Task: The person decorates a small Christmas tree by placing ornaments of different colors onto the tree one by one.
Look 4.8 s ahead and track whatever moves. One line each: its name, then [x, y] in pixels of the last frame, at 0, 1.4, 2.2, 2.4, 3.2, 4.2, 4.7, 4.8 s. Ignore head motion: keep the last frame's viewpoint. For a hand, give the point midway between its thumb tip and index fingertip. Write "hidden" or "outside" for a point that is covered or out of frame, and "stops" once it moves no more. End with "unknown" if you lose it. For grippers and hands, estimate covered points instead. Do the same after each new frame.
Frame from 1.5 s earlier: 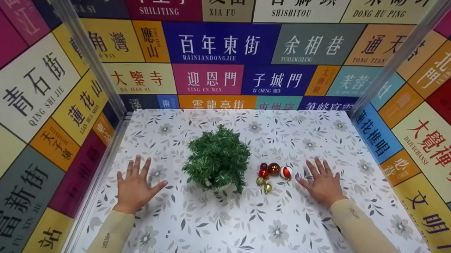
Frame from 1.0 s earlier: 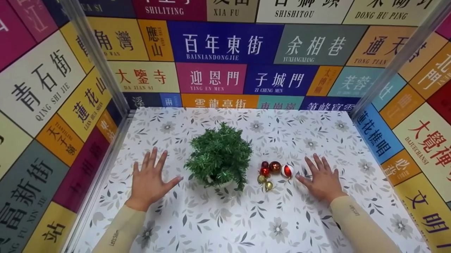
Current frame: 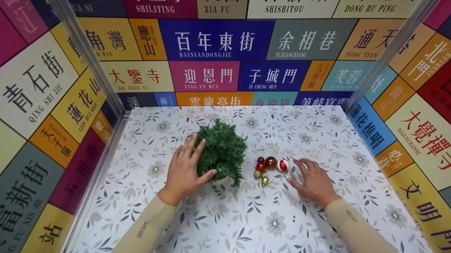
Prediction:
small shiny gold ball ornament: [264, 181] [264, 181] [263, 182] [263, 182] [264, 182] [262, 176] [252, 176] [250, 176]
right hand: [294, 167] [270, 176] [268, 178] [268, 179] [269, 180] [266, 172] [255, 172] [253, 172]

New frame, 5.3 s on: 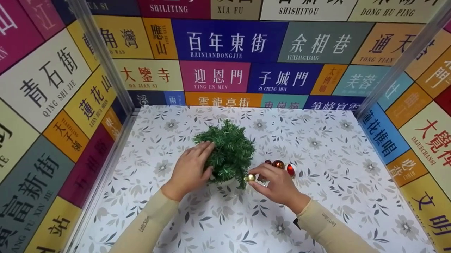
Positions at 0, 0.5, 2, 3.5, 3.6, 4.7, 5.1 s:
small shiny gold ball ornament: [251, 179] [245, 180] [242, 181] [234, 182] [234, 181] [231, 181] [229, 183]
left hand: [217, 151] [222, 157] [234, 174] [231, 166] stops
right hand: [254, 175] [249, 176] [243, 178] [240, 170] [239, 171] [239, 174] [242, 176]

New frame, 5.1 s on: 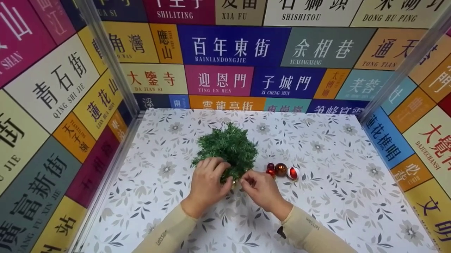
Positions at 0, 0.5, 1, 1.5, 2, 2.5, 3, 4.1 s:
right hand: [245, 179] [264, 188] [283, 186] [300, 176] [302, 168] [295, 168] stops

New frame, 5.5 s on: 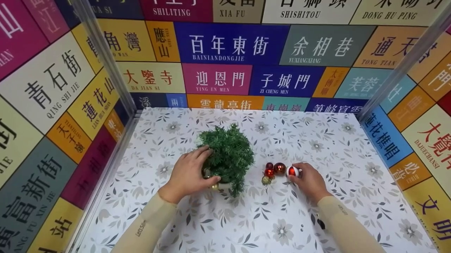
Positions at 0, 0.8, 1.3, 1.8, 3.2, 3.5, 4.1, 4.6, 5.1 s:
red and white ball ornament: [293, 171] [293, 171] [293, 172] [293, 173] [265, 178] [262, 179] [255, 179] [251, 180] [252, 181]
left hand: [220, 160] [217, 159] [216, 159] [217, 158] [219, 159] [222, 164] [233, 175] [242, 185] [240, 180]
right hand: [295, 168] [295, 168] [295, 168] [295, 168] [267, 174] [266, 175] [259, 176] stops

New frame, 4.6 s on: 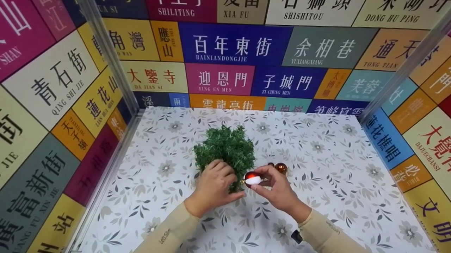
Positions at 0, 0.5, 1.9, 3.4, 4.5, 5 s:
red and white ball ornament: [252, 179] [253, 180] [246, 187] [242, 188] stops
left hand: [244, 184] [242, 178] [242, 176] [238, 170] [236, 165] [233, 160]
right hand: [258, 176] [259, 177] [250, 180] [247, 175] [249, 176] [256, 176]

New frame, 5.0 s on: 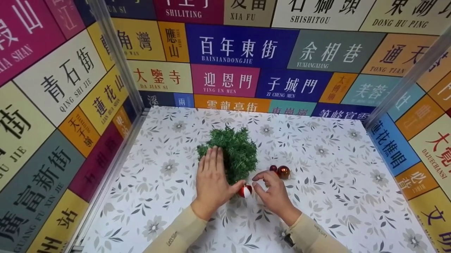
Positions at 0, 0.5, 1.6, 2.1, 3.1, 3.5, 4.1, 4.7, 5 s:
right hand: [258, 178] [266, 179] [283, 174] [291, 168] [287, 168] stops

